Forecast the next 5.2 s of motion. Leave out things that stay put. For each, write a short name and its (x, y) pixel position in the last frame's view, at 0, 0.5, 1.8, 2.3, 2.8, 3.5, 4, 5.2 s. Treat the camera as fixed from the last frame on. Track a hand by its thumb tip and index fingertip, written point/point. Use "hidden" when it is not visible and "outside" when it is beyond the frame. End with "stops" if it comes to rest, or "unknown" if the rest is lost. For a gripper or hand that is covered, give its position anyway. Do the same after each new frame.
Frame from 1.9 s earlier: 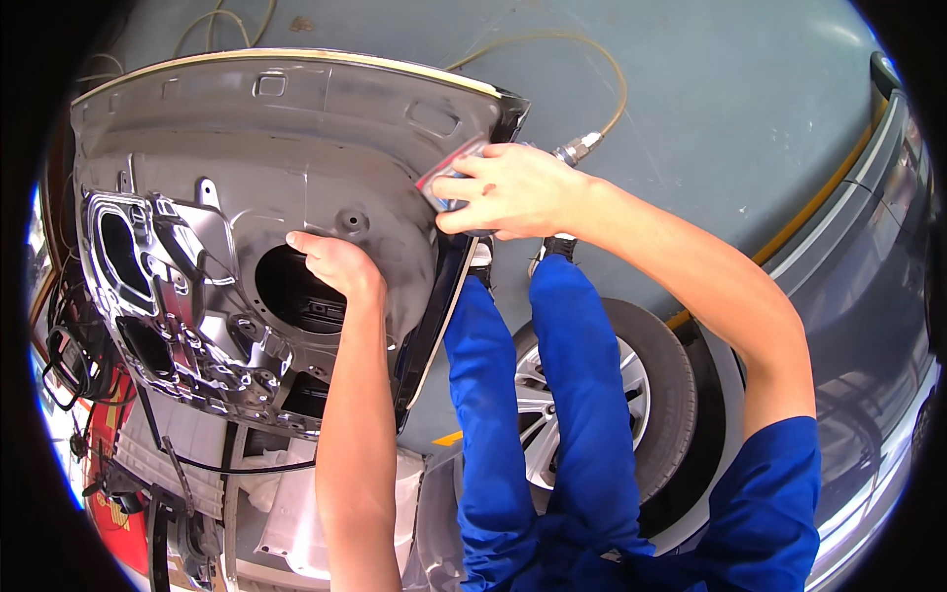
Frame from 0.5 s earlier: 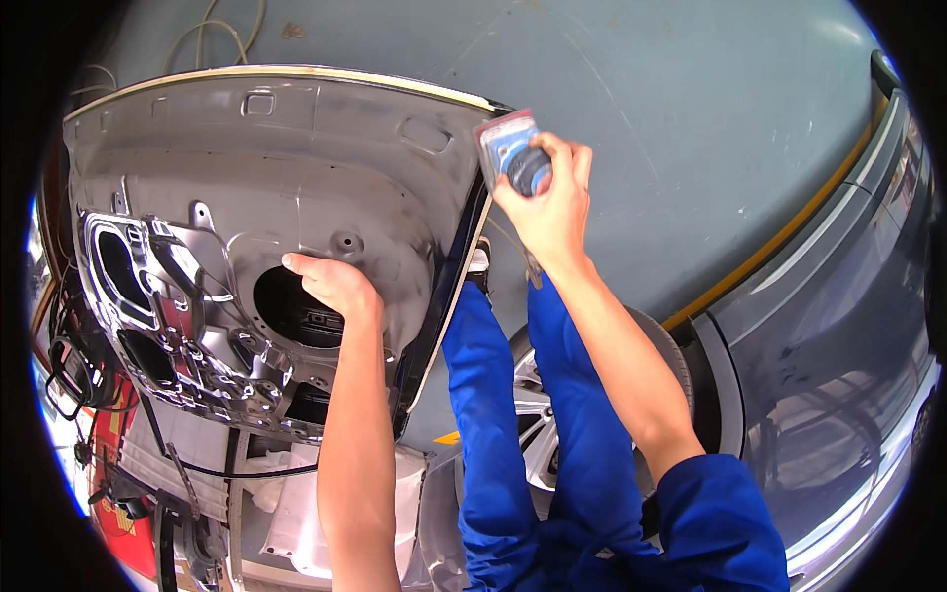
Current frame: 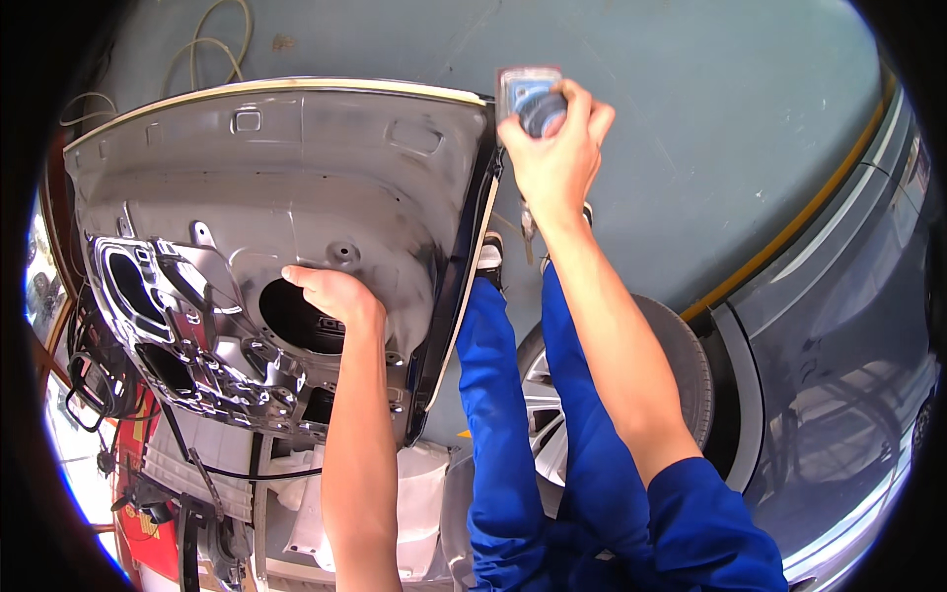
blue and black pneumatic sander: (536, 107) (516, 136) (514, 134) (530, 158) (501, 97) (500, 106) (503, 104) (506, 149)
left hand: (285, 270)/(314, 264) (285, 271)/(317, 269) (287, 274)/(329, 266) (286, 274)/(323, 267) (286, 272)/(318, 268) (284, 274)/(319, 269) (286, 272)/(319, 265) (276, 265)/(302, 240)
right hand: (513, 131)/(552, 97) (499, 159)/(534, 113) (509, 164)/(528, 115) (517, 181)/(539, 138) (521, 130)/(490, 82) (504, 141)/(509, 85) (513, 139)/(512, 85) (482, 173)/(528, 146)

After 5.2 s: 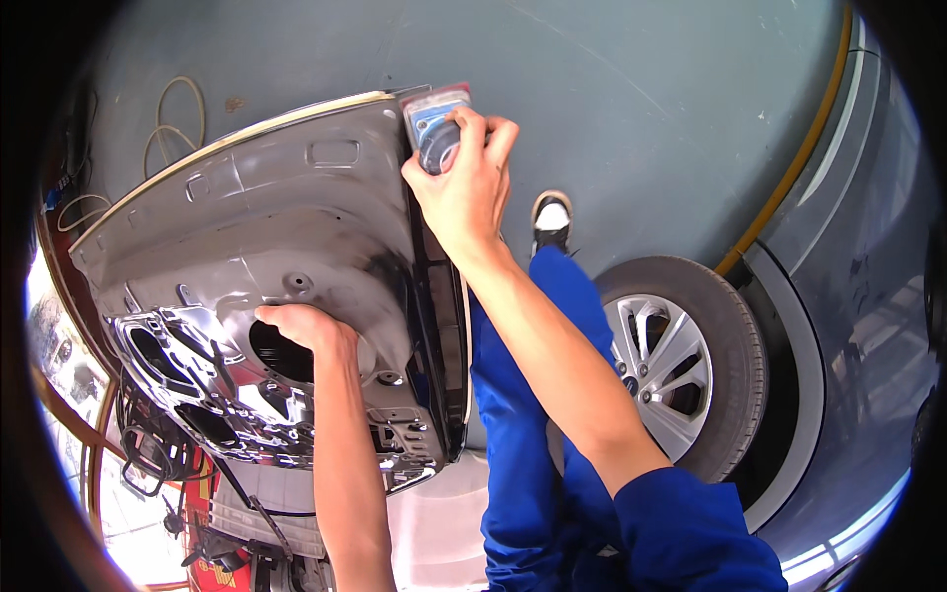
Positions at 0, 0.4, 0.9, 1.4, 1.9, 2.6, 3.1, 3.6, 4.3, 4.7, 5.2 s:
blue and black pneumatic sander: (438, 133) (437, 171) (430, 169) (424, 142) (459, 148) (460, 187) (414, 187) (414, 216) (406, 151) (393, 157) (422, 182)
left hand: (257, 306)/(284, 277) (252, 306)/(273, 280) (251, 303)/(271, 271) (247, 285)/(259, 250) (256, 275)/(268, 245) (256, 278)/(269, 243) (255, 300)/(285, 315) (248, 318)/(282, 334) (249, 318)/(282, 330) (251, 314)/(282, 325) (251, 321)/(284, 338)
right hand: (423, 165)/(458, 122) (419, 204)/(450, 161) (414, 202)/(444, 160) (415, 170)/(449, 125) (443, 163)/(481, 122) (453, 201)/(480, 159) (412, 201)/(433, 154) (413, 236)/(426, 186) (416, 186)/(419, 125) (403, 188)/(402, 131) (433, 207)/(437, 156)

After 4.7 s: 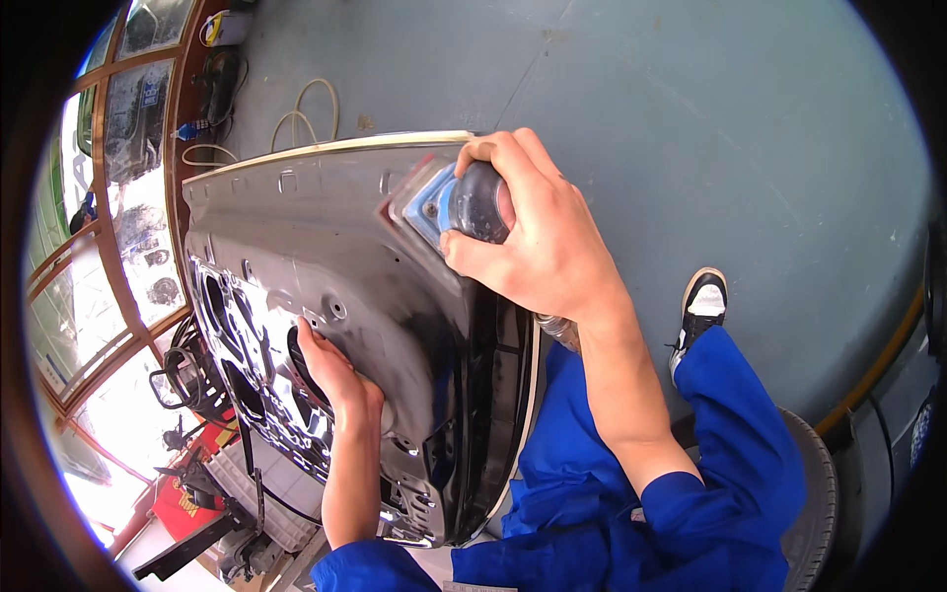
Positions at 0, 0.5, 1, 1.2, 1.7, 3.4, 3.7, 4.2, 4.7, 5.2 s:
blue and black pneumatic sander: (459, 204) (496, 246) (507, 295) (510, 242) (516, 295) (515, 268) (517, 316) (513, 296) (503, 307) (502, 351)
left hand: (296, 317)/(320, 342) (294, 324)/(318, 354) (298, 331)/(323, 321) (295, 334)/(323, 312) (298, 330)/(320, 312) (301, 315)/(325, 297) stops
right hand: (462, 243)/(476, 176) (503, 279)/(521, 220) (502, 315)/(530, 262) (502, 284)/(534, 228) (509, 310)/(528, 265) (520, 279)/(531, 246) (519, 318)/(527, 286) (519, 296)/(529, 265) (498, 328)/(524, 287) (498, 364)/(521, 322)

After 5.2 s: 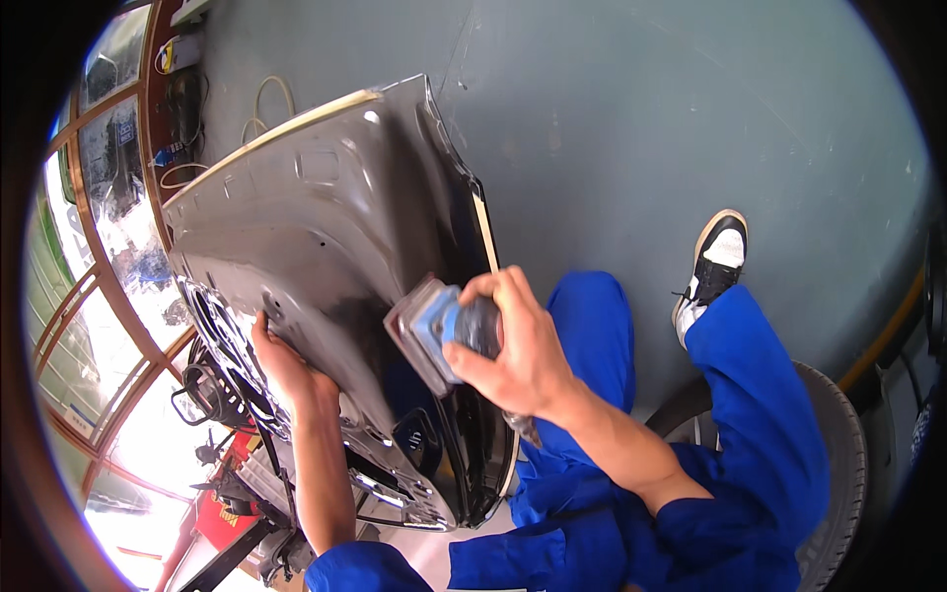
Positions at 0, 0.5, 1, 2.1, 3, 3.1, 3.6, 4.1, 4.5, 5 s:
blue and black pneumatic sander: (448, 327) (440, 293) (449, 319) (432, 373) (383, 327) (386, 339) (414, 386) (361, 402) (367, 344) (334, 255)
left hand: (259, 313)/(284, 292) (259, 310)/(284, 289) (260, 316)/(283, 296) (267, 303)/(288, 311) (268, 306)/(289, 295) (268, 306)/(290, 296) (266, 308)/(290, 295) (269, 305)/(291, 294) (270, 310)/(291, 293) (282, 303)/(308, 284)
right hand: (445, 342)/(468, 290) (439, 311)/(466, 259) (452, 343)/(473, 293) (436, 404)/(445, 342) (388, 354)/(398, 293) (394, 367)/(403, 309) (421, 413)/(418, 357) (378, 429)/(366, 367) (372, 363)/(373, 306) (336, 285)/(348, 229)

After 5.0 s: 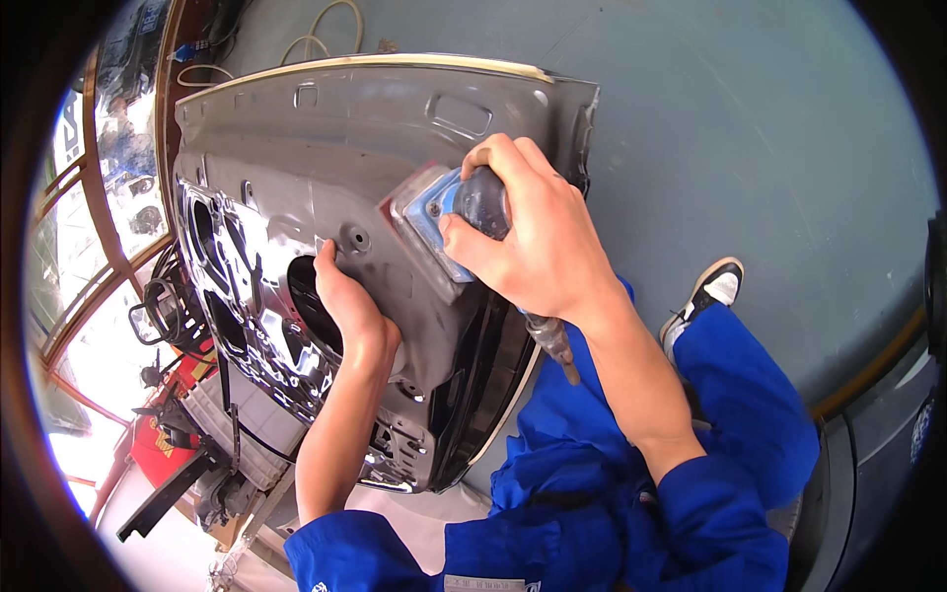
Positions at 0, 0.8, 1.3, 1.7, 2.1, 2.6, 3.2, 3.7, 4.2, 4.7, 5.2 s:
blue and black pneumatic sander: (456, 216) (428, 206) (551, 281) hidden hidden hidden (703, 451) (607, 339) (518, 292) (506, 348) (487, 350)
left hand: (327, 244)/(358, 229) (337, 242)/(358, 247) (362, 243)/(374, 254) (431, 387)/(438, 380) (595, 435)/(612, 424) unknown
right hand: (452, 245)/(476, 195) (421, 205)/(447, 158) (531, 331)/(605, 247) unknown

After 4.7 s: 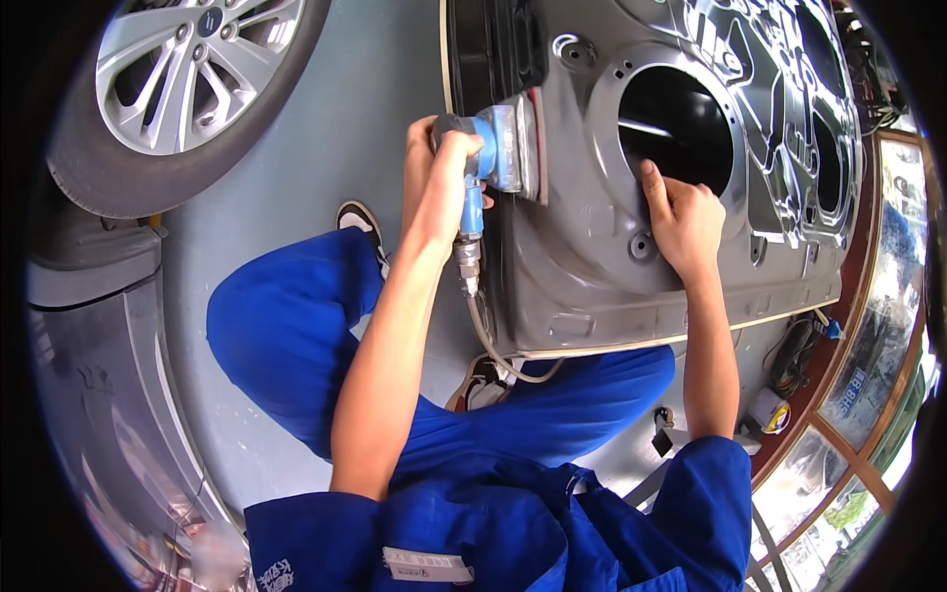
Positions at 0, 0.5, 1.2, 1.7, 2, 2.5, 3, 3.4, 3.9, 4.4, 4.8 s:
blue and black pneumatic sander: (485, 149) (504, 142) (506, 202) (485, 158) (479, 162) (471, 171) (473, 170) (473, 150) (473, 162) stops
left hand: (473, 142)/(453, 131) (488, 132)/(469, 116) (499, 204)/(477, 176) (497, 164)/(456, 136) (505, 180)/(458, 132) (476, 192)/(456, 144) (426, 171)/(451, 152) (433, 146)/(450, 129) (433, 154)/(454, 131) (438, 162)/(452, 132) (439, 170)/(454, 134)
right hand: (645, 164)/(664, 209) (656, 168)/(675, 218) (663, 170)/(685, 222) (673, 184)/(688, 227) (681, 186)/(690, 227) (441, 273)/(517, 203) (426, 219)/(509, 183) (428, 191)/(499, 158) (427, 199)/(499, 170) (426, 208)/(490, 176) (423, 205)/(478, 181)

